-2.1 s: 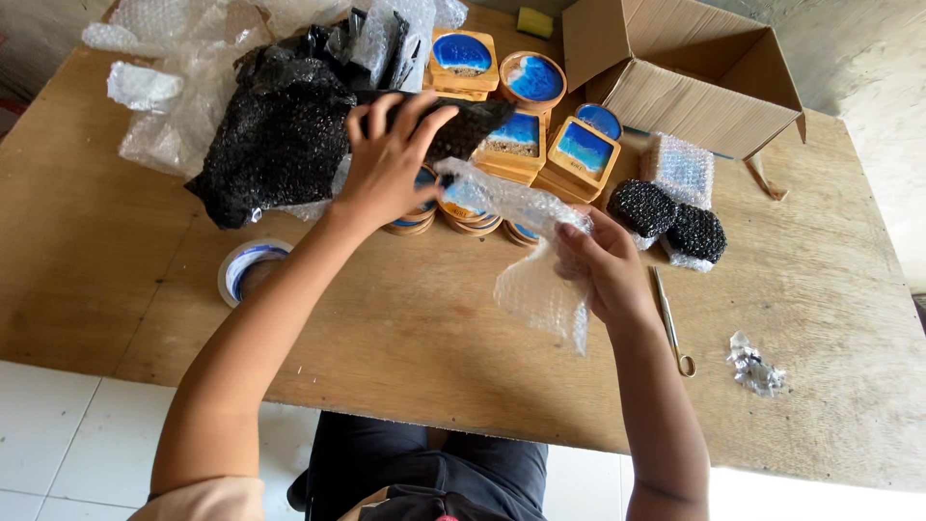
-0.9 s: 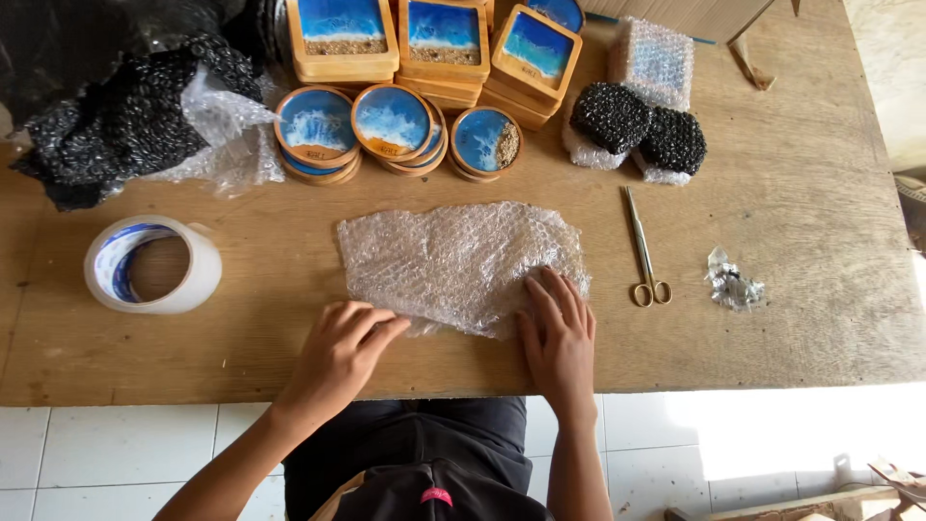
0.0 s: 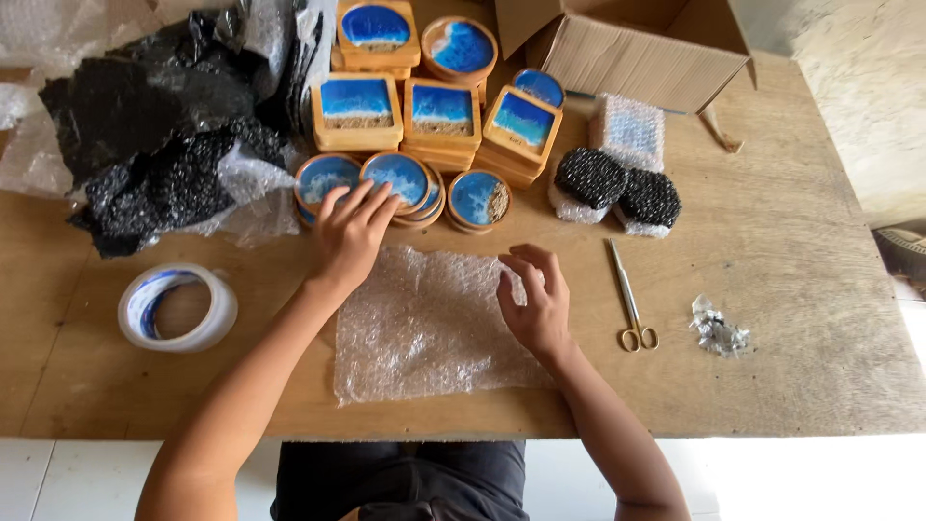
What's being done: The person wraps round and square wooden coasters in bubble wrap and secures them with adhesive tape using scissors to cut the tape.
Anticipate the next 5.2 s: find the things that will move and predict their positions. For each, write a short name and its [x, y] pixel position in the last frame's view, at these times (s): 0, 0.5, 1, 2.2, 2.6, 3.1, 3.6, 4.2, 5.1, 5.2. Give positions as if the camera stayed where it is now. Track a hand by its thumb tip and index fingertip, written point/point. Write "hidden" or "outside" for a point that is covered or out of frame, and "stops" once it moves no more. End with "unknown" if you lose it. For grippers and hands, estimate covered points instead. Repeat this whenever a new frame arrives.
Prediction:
clear bubble wrap sheet: [434, 324] [434, 324] [434, 324] [434, 324] [446, 323] [452, 320] [451, 319] [453, 319] [407, 321] [398, 322]
round wooden coaster with blue resin: [395, 182] [469, 302] [454, 318] [446, 319] [453, 323] [455, 321] [457, 319] [456, 320] [437, 322] [437, 322]
left hand: [385, 205]/[395, 198] [449, 285]/[452, 251] [451, 289]/[461, 280] [435, 360]/[451, 284] [471, 369]/[489, 310] [464, 364]/[488, 316] [466, 362]/[487, 315] [466, 363]/[483, 316] [404, 314]/[420, 252] [385, 290]/[398, 246]
right hand: [504, 267]/[499, 251] [530, 277]/[504, 249] [524, 273]/[506, 254] [554, 315]/[570, 298] [527, 280]/[523, 272] [551, 261]/[553, 262] [572, 262]/[569, 260] [571, 269]/[573, 262] [429, 339]/[448, 301] [420, 344]/[433, 308]

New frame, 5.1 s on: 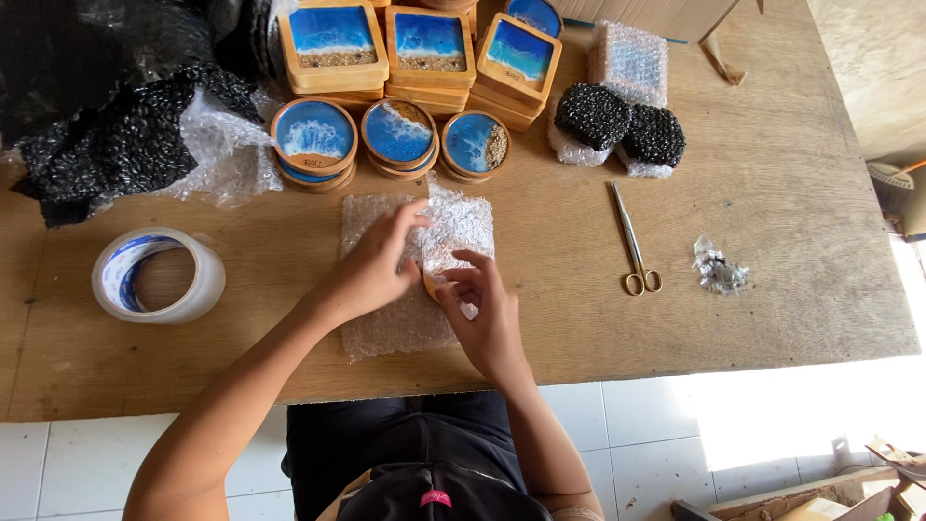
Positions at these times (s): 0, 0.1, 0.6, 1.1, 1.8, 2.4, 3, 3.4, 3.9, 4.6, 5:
clear bubble wrap sheet: [427, 272] [418, 273] [421, 273] [430, 271] [419, 268] [440, 271] [443, 275] [446, 275] [445, 275] [407, 269] [402, 266]
round wooden coaster with blue resin: [451, 275] [451, 275] [451, 275] [462, 275] [439, 267] [467, 278] [475, 284] [477, 285] [475, 285] [421, 272] [394, 272]
left hand: [414, 266]/[427, 201] [393, 242]/[403, 195] [422, 275]/[429, 273] [427, 277]/[425, 278] [406, 277]/[418, 278] [433, 281]/[434, 275] [437, 273]/[443, 257] [442, 274]/[446, 257] [438, 276]/[450, 260] [376, 234]/[395, 225] [347, 252]/[365, 237]
right hand: [443, 290]/[461, 251] [434, 296]/[446, 259] [483, 289]/[493, 264] [493, 300]/[504, 267] [478, 268]/[441, 258] [505, 289]/[495, 285] [513, 299]/[510, 293] [513, 300]/[511, 295] [512, 298]/[512, 295] [444, 263]/[421, 256] [394, 265]/[370, 245]

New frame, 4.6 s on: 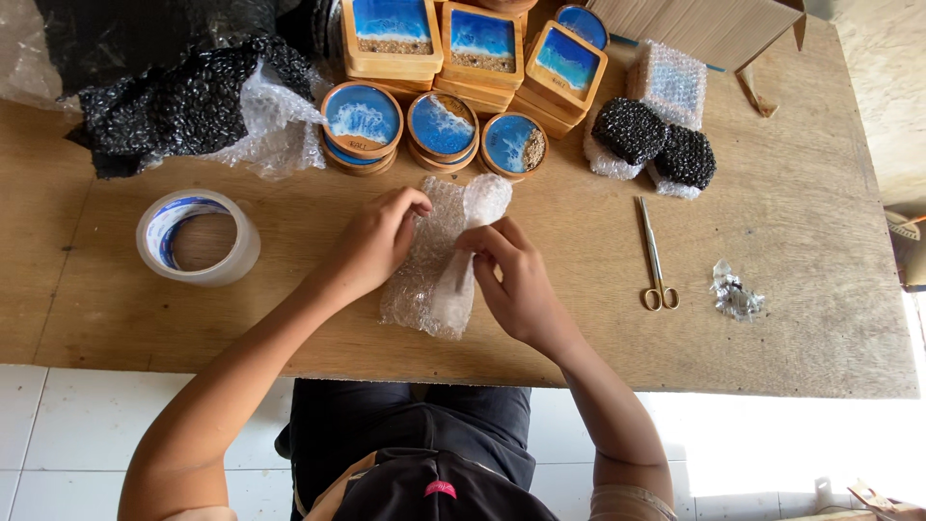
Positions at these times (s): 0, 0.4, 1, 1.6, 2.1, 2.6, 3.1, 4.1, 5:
clear bubble wrap sheet: [441, 258] [433, 255] [442, 257] [437, 252] [465, 283] [477, 262] [477, 261] [469, 259] [464, 268]
round wooden coaster with blue resin: [463, 260] [431, 259] [443, 258] [431, 249] [466, 262] stops
left hand: [410, 221]/[429, 215] [379, 236]/[398, 224] [447, 288]/[434, 229] [405, 263]/[401, 224] [440, 241]/[448, 242] [442, 245]/[435, 251] [436, 256]/[460, 252] [434, 270]/[434, 247] [274, 243]/[231, 209]
right hand: [479, 256]/[459, 246] [427, 253]/[405, 231] [445, 256]/[445, 202] [453, 267]/[471, 244] [478, 272]/[470, 263] [501, 260]/[485, 262] [491, 290]/[466, 279] [445, 263]/[441, 257] [453, 287]/[448, 284]

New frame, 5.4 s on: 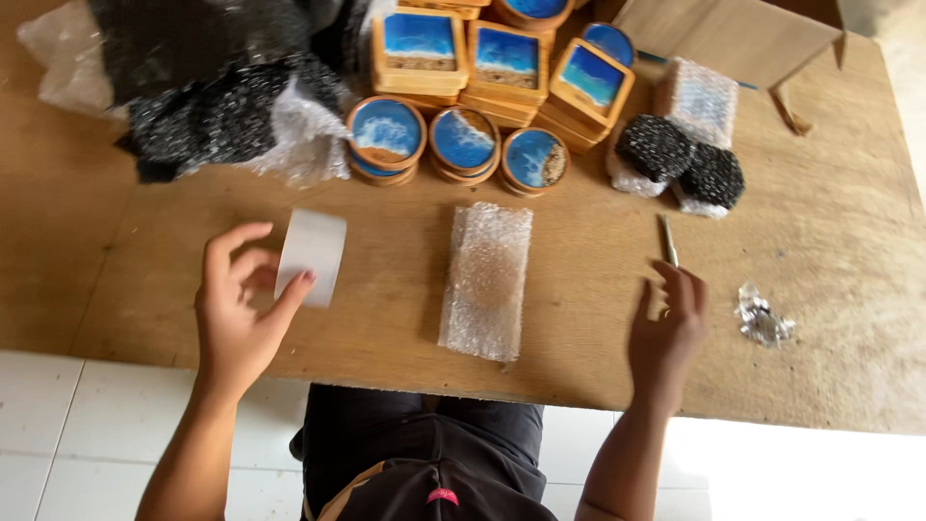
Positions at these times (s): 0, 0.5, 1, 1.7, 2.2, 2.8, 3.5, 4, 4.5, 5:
roll of clear tape: [310, 258] [357, 299] [361, 299] [360, 299] [351, 265] [401, 291] [398, 351] [289, 312] [296, 334] [293, 302]
gold-handled scissors: [673, 260] [675, 286] [537, 266] [370, 258] [390, 340] [554, 235] [694, 187] [538, 178] [538, 155] [547, 159]
left hand: [309, 277]/[266, 228] [366, 321]/[331, 246] [374, 316]/[317, 263] [388, 319]/[317, 273] [378, 291]/[314, 244] [386, 335]/[372, 323] [367, 385]/[367, 353] [321, 333]/[289, 329] [308, 335]/[288, 325] [289, 291]/[288, 283]
right hand: [640, 283]/[642, 268] [674, 323]/[704, 312] [523, 342]/[535, 325] [377, 273]/[385, 250] [370, 304]/[401, 307] [440, 251]/[500, 243] [511, 204]/[593, 192] [432, 205]/[472, 202] [427, 199]/[470, 192] [435, 172]/[474, 178]

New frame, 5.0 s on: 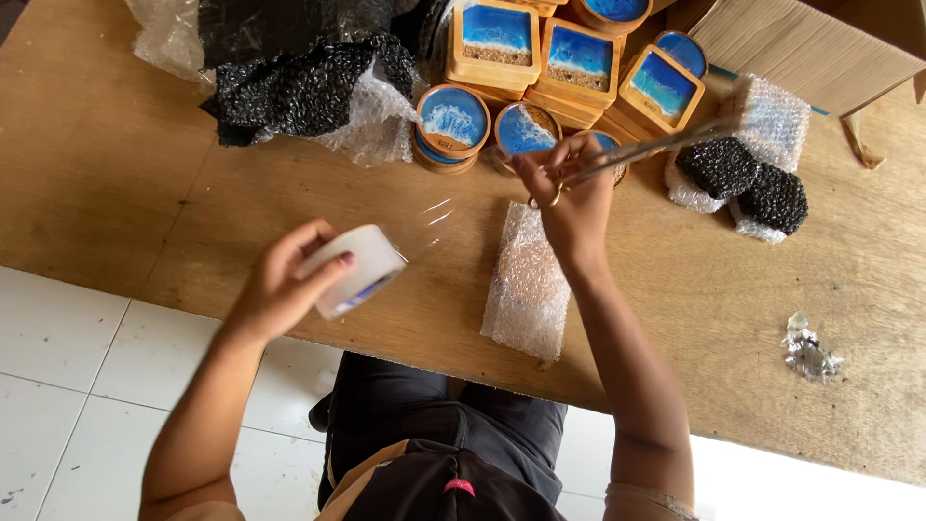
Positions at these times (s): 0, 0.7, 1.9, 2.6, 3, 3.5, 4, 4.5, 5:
roll of clear tape: [353, 271] [355, 237] stops
gold-handled scissors: [622, 156] [598, 200] [522, 258] [514, 254] [529, 253] [648, 278] [698, 312] [731, 297] [731, 297]
cut piece of clear tape: hidden hidden hidden hidden [497, 135] [499, 144] [557, 267] [571, 354] [562, 302]
left hand: [349, 259]/[347, 252] [397, 272]/[378, 246] [496, 215]/[508, 195] [512, 192]/[517, 176] [460, 209]/[493, 154] [471, 191]/[497, 159] [533, 275]/[557, 254] [555, 375]/[575, 346] [515, 322]/[530, 296]
right hand: [507, 158]/[545, 168] [490, 211]/[526, 218] [501, 330]/[534, 284] [486, 329]/[533, 286] [521, 323]/[574, 277] [614, 322]/[657, 308] [684, 357]/[705, 355] [573, 365]/[576, 366] [583, 344]/[593, 339]

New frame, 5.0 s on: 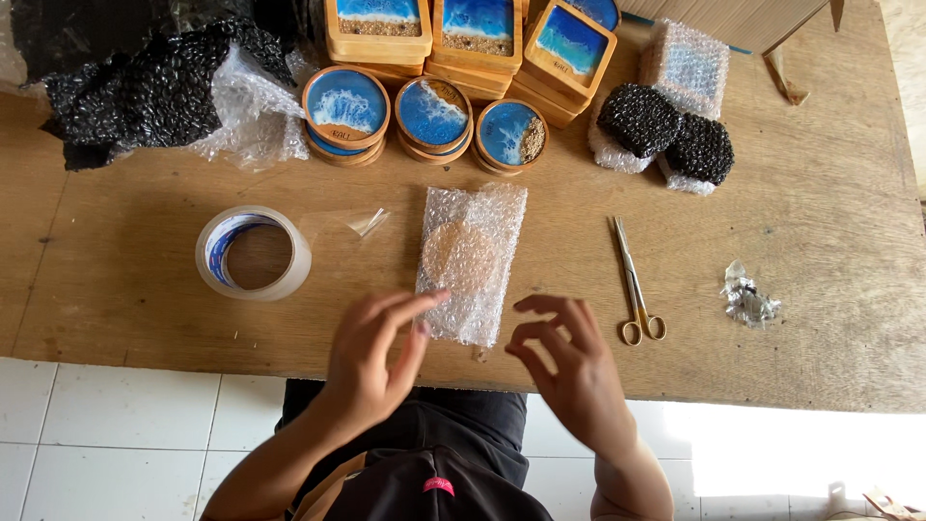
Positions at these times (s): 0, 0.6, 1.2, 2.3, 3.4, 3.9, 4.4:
clear bubble wrap sheet: [470, 263] [473, 272] [495, 283] [492, 294] [488, 300] [476, 317] [470, 319]
round wooden coaster with blue resin: [462, 258] [471, 265] [498, 269] [499, 274] [500, 293] [490, 316] [483, 317]
cut piece of clear tape: [477, 301] [473, 225] [511, 238] [489, 236] [497, 265] [488, 284] hidden
left hand: [431, 330]/[441, 301] [440, 270]/[448, 251] [475, 268]/[479, 240] [474, 276]/[471, 236] [495, 285]/[496, 248] [494, 289]/[492, 272] [493, 291]/[492, 258]
right hand: [505, 341]/[515, 336] [485, 246]/[488, 214] [522, 260]/[535, 233] [481, 250]/[502, 231] [507, 273]/[555, 230] [511, 302]/[531, 286] [501, 302]/[524, 271]

